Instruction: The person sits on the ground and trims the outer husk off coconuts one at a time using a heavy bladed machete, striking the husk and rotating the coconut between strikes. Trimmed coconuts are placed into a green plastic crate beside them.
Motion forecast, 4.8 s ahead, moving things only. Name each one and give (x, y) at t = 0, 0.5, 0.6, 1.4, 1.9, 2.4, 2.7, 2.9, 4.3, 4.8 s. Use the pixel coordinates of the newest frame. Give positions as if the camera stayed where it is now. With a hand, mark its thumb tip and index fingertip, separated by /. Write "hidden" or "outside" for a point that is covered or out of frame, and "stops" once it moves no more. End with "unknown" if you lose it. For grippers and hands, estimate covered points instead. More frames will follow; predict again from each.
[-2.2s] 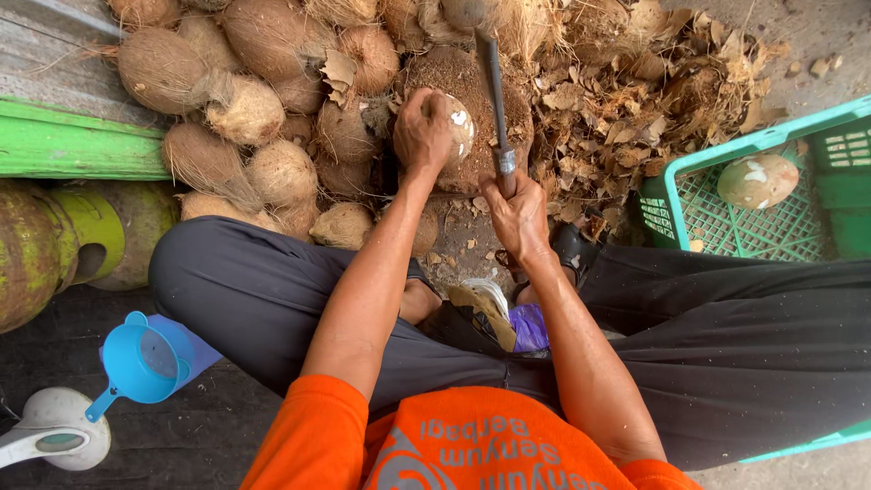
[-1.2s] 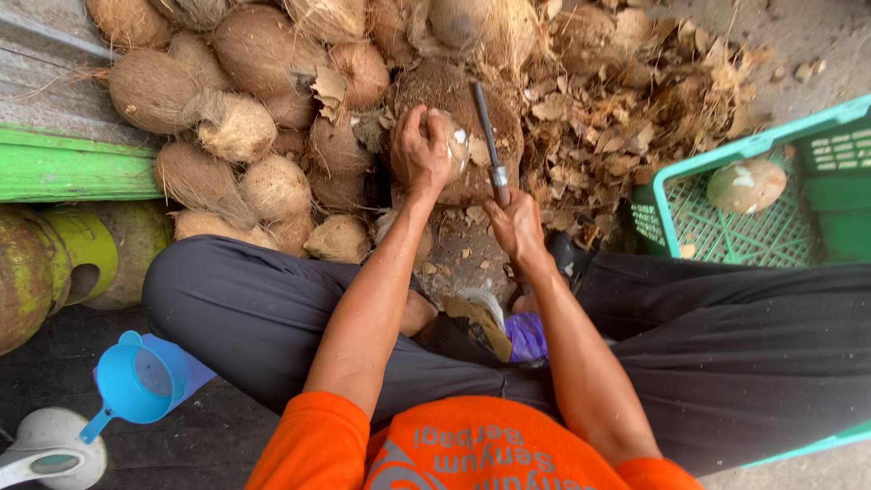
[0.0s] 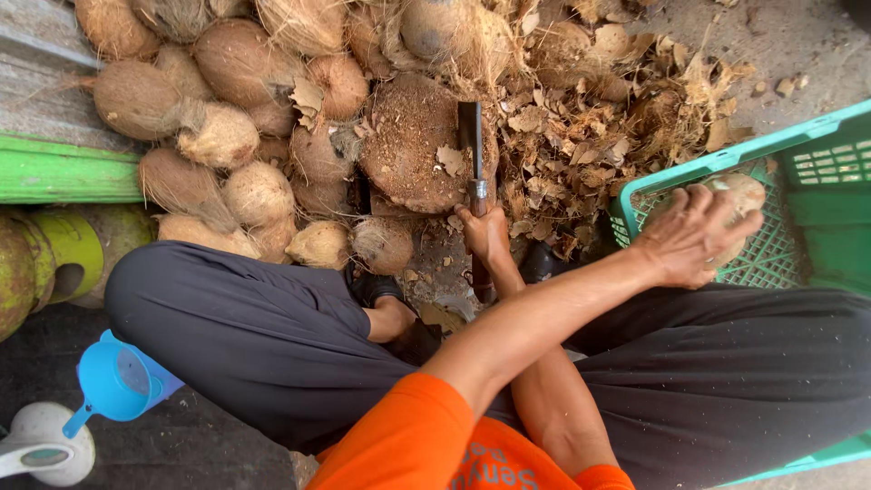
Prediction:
machete with wooden handle: (479, 188) (478, 188) (480, 180) (444, 183) (548, 138) (473, 179) (504, 156) (460, 187) (505, 115) (561, 94)
smooth trimmed coconut with white patches: (708, 229) (676, 231) stops
round brown fibrous coconut: (382, 245) (382, 245) (382, 245) (399, 240) (403, 172) (403, 137) (403, 141) (404, 141) (401, 108) (417, 120)
left hand: (711, 256)/(762, 205) (576, 239)/(581, 235) (485, 223)/(483, 228) (400, 244)/(404, 215) (424, 213)/(391, 144) (415, 157)/(374, 108) (395, 142)/(372, 111) (394, 138)/(376, 113) (406, 87)/(375, 76) (417, 67)/(410, 87)
right hand: (451, 197)/(462, 215) (450, 198)/(459, 210) (452, 200)/(461, 210) (441, 207)/(448, 216) (514, 160)/(518, 171) (458, 198)/(466, 218) (465, 185)/(470, 208) (452, 205)/(457, 221) (485, 145)/(494, 154) (513, 126)/(517, 137)

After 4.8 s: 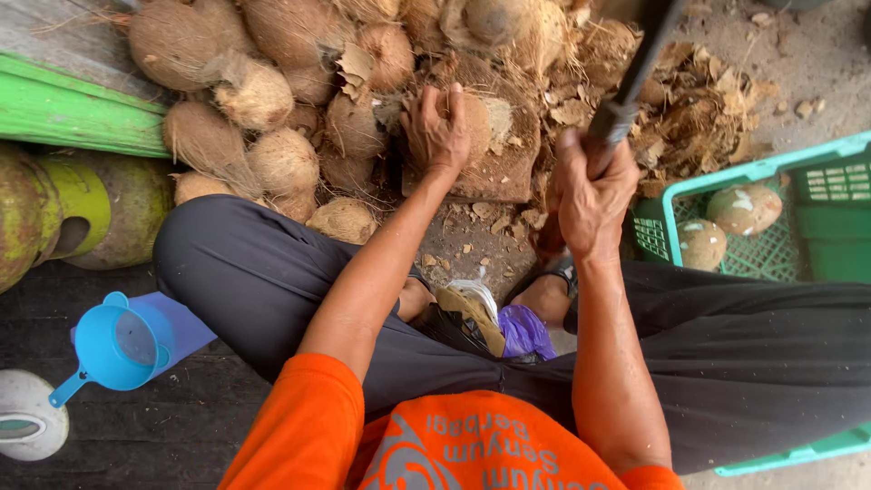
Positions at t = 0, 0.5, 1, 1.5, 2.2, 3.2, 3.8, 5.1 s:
machete with wooden handle: (612, 122) (641, 134) (520, 178) (523, 172) (507, 193) (538, 150) (479, 191) (507, 158)
round brown fibrous coconut: (456, 129) (461, 135) (455, 140) (462, 132) (446, 148) (438, 139) (422, 147) (443, 126)
left hand: (458, 76)/(445, 94) (459, 98)/(450, 107) (456, 95)/(428, 108) (471, 105)/(456, 109) (453, 106)/(434, 115) (451, 96)/(429, 106) (413, 107)/(401, 120) (433, 94)/(429, 106)
right hand: (560, 148)/(562, 158) (563, 156)/(562, 191) (494, 189)/(499, 203) (498, 196)/(498, 210) (484, 211)/(494, 229) (504, 176)/(513, 199) (467, 205)/(477, 222) (487, 186)/(493, 201)

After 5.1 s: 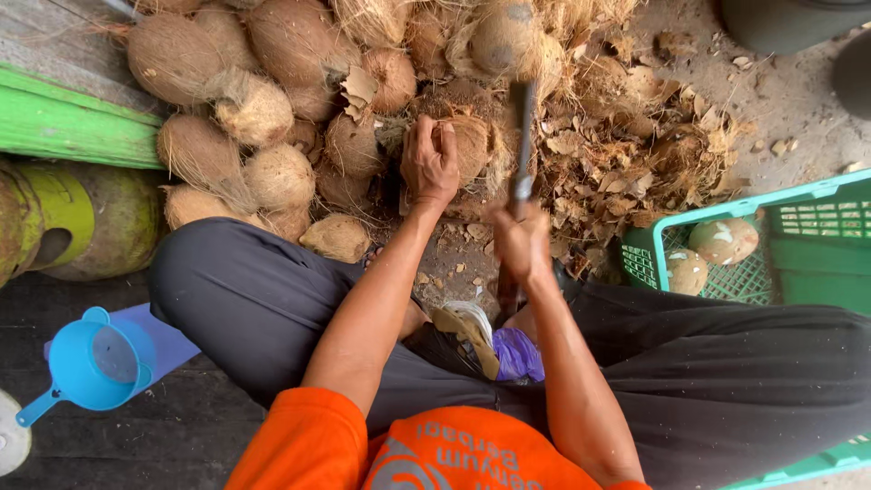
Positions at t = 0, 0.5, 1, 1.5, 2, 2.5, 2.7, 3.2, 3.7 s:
machete with wooden handle: (520, 188) (494, 196) (499, 191) (482, 200) (551, 123) (532, 161) stops
round brown fibrous coconut: (453, 150) (450, 146) (444, 142) (432, 153) (449, 152) (447, 166) (446, 165) (467, 149) (441, 151)
strip of coconut husk fiber: hidden hidden hidden hidden hidden (465, 158) (475, 173) (484, 191) (590, 184)
left hand: (446, 121)/(441, 130) (473, 129)/(434, 109) (453, 111)/(421, 118) (428, 110)/(410, 119) (435, 130)/(420, 114) (430, 140)/(427, 120) (436, 138)/(438, 121) (501, 126)/(459, 102) (461, 142)/(449, 119)
right hand: (494, 208)/(499, 223) (470, 214)/(480, 235) (475, 216)/(480, 232) (460, 210)/(460, 219) (538, 146)/(548, 152) (469, 161)/(497, 155) (480, 169)/(475, 164) (467, 187)/(466, 203) (583, 195)/(577, 193)

